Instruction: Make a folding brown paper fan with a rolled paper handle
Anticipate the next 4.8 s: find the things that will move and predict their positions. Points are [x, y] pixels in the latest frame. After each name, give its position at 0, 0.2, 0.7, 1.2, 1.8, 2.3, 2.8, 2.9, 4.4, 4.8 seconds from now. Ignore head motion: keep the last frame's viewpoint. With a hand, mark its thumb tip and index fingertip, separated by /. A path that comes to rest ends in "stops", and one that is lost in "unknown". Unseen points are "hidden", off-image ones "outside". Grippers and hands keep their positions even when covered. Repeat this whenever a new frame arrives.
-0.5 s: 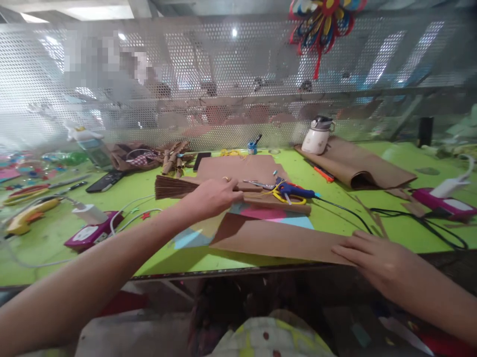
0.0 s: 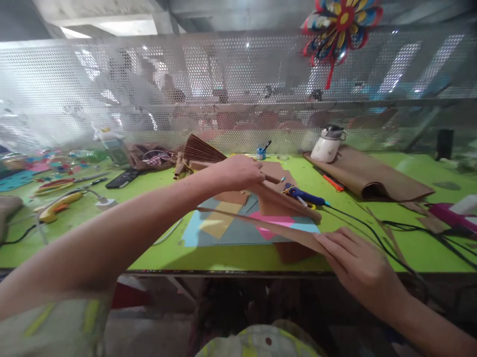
pleated brown paper fan with yellow string: [220, 162] [221, 161] [216, 165] [216, 166] [215, 167] [216, 170] [216, 172] [217, 169] stops
flat brown paper sheet: [272, 228] [276, 216] [271, 232] [278, 240] [261, 205] [274, 243] [273, 232] [275, 236] [264, 239] [264, 239]
left hand: [253, 180]/[254, 183] [254, 180]/[258, 182] [253, 185]/[252, 188] [251, 186]/[252, 187] [252, 188]/[250, 189] [249, 189]/[250, 192] [248, 189]/[251, 191] [250, 187]/[252, 189] stops
right hand: [327, 250]/[314, 238] [320, 248]/[303, 236] [306, 238]/[305, 242] [294, 245]/[274, 221] [282, 212]/[279, 212] [280, 247]/[261, 231] [254, 238]/[247, 226] [253, 239]/[244, 227] unknown

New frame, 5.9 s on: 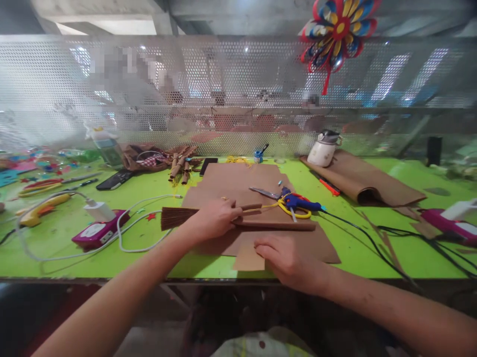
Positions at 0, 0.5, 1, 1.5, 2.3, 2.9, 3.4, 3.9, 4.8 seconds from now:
pleated brown paper fan with yellow string: [209, 214] [207, 215] [200, 214] [195, 218] [235, 193] [243, 183] [236, 195] [236, 203] [235, 201]
small tan paper rectangle: [251, 255] [272, 184] [253, 204] [252, 203] [276, 174] [274, 172] [278, 178] [287, 176] [293, 171]
left hand: [236, 225]/[237, 220] [236, 216]/[237, 216] [229, 214]/[227, 212] [216, 230]/[221, 221] [238, 201]/[246, 197] [249, 190]/[252, 190] [250, 203]/[253, 198] [253, 209]/[248, 209] [253, 203]/[253, 202]
right hand: [265, 257]/[256, 260] [273, 194]/[279, 198] [260, 213]/[262, 212] [257, 213]/[260, 213] [282, 179]/[273, 177] [281, 184]/[281, 184] [282, 185]/[286, 188] [290, 182]/[297, 187] [299, 180]/[300, 184]

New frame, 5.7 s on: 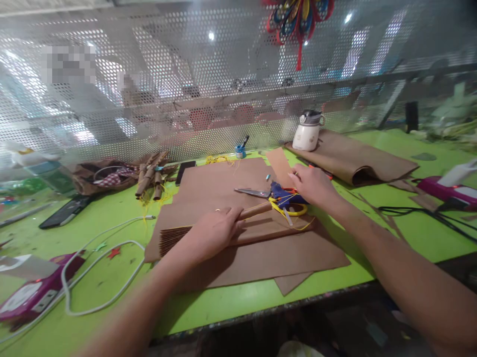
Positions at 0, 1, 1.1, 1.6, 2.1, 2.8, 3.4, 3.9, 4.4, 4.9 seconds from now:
pleated brown paper fan with yellow string: [220, 224] [215, 220] [213, 219] [213, 212] [218, 226] [215, 227] [215, 234] [216, 234] [218, 236] [221, 233]
small tan paper rectangle: [281, 168] [299, 153] [295, 155] [258, 240] [249, 240] [238, 226] [237, 221] [235, 214] stops
left hand: [243, 225]/[242, 219] [234, 222]/[232, 221] [234, 221]/[231, 221] [235, 219]/[231, 211] [242, 222]/[236, 225] [239, 225]/[234, 229] [237, 227]/[236, 225] [238, 226]/[235, 226] [239, 226]/[237, 228] [238, 225]/[238, 228]
right hand: [292, 176]/[292, 177] [303, 164]/[304, 169] [298, 166]/[299, 174] [260, 238]/[264, 238] [265, 229]/[270, 234] [252, 237]/[254, 246] [245, 232]/[249, 239] [245, 231]/[246, 236] [246, 229]/[243, 235] [244, 223]/[241, 228]

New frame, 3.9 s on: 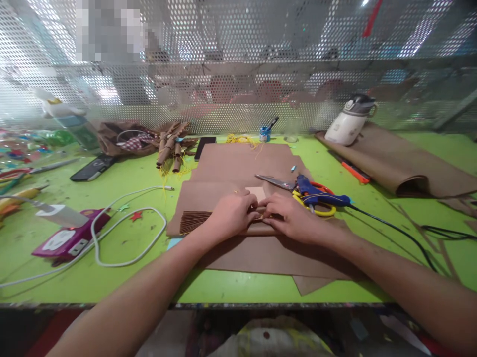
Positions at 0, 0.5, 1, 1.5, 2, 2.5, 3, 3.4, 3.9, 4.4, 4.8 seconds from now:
pleated brown paper fan with yellow string: [234, 217] [235, 219] [239, 217] [240, 218] [239, 218] [234, 221] [234, 221] [234, 220] [235, 216] [235, 212] [236, 206]
left hand: [258, 213]/[253, 212] [259, 214]/[255, 215] [258, 212]/[257, 215] [257, 216]/[255, 216] [251, 219]/[252, 217] [247, 218]/[252, 208] [253, 220]/[252, 220] [252, 217]/[250, 221] [251, 216]/[250, 218] [250, 211]/[249, 217] [251, 209]/[247, 215]
right hand: [265, 220]/[265, 225] [267, 219]/[262, 224] [265, 212]/[261, 216] [268, 214]/[267, 218] [266, 214]/[266, 218] [259, 209]/[263, 214] [267, 214]/[265, 214] [264, 216]/[264, 217] [264, 214]/[262, 216] [263, 213]/[260, 217] [263, 206]/[262, 212]

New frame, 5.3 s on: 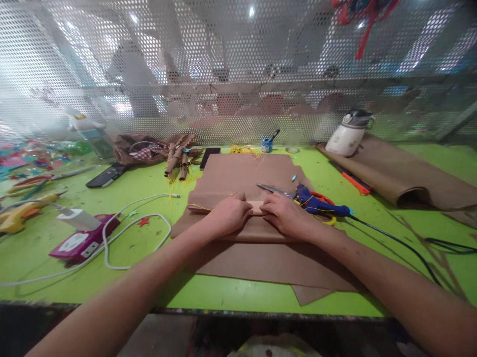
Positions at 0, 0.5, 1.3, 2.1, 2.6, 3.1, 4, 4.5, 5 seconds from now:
pleated brown paper fan with yellow string: [239, 208] [241, 206] [239, 204] [250, 161] [254, 176] [250, 186] [255, 180] [252, 185] [239, 180]
small tan paper rectangle: [256, 207] [257, 206] [264, 207] [273, 192] [266, 201] [259, 201] [263, 196] [256, 199] [244, 192]
blue hot glue gun: [320, 204] [320, 204] [320, 204] [320, 204] [320, 204] [320, 204] [320, 204] [320, 204] [307, 203]
left hand: [253, 211]/[247, 218] [248, 209]/[247, 211] [251, 213]/[249, 210] [269, 191]/[280, 185] [268, 195]/[277, 197] [264, 196]/[269, 203] [264, 195]/[269, 205] [261, 195]/[265, 202] [247, 187]/[252, 186]
right hand: [264, 214]/[264, 218] [263, 210]/[261, 212] [266, 217]/[260, 211] [283, 199]/[277, 212] [272, 207]/[262, 227] [270, 209]/[259, 208] [269, 203]/[262, 217] [263, 210]/[252, 224] [316, 213]/[307, 203]

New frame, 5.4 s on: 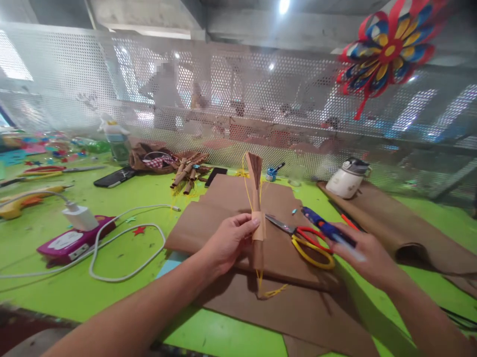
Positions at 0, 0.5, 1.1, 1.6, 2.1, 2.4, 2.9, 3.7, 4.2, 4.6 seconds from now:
pleated brown paper fan with yellow string: [257, 218] [265, 224] stops
small tan paper rectangle: [259, 226] [265, 235] [262, 236] [262, 234] [263, 233] [265, 235] [264, 234] [264, 232] [267, 236] [265, 233]
blue hot glue gun: [328, 230] [328, 244] [318, 235] [316, 240] [319, 244] [319, 239] [320, 253] [322, 250] [322, 238] [324, 246]
left hand: [263, 221]/[266, 224] [271, 230]/[274, 232] [270, 231]/[273, 233] [269, 227]/[272, 231] [267, 227]/[272, 230] [272, 229]/[274, 231] [269, 228]/[274, 230] [268, 226]/[274, 225] [270, 229]/[276, 232] [267, 227]/[273, 230]
right hand: [328, 241]/[320, 233] [328, 257]/[318, 262] [321, 248]/[314, 255] [319, 255]/[315, 262] [322, 258]/[316, 262] [321, 253]/[317, 260] [327, 267]/[321, 272] [327, 268]/[321, 272] [322, 250]/[320, 263] [325, 262]/[318, 268]

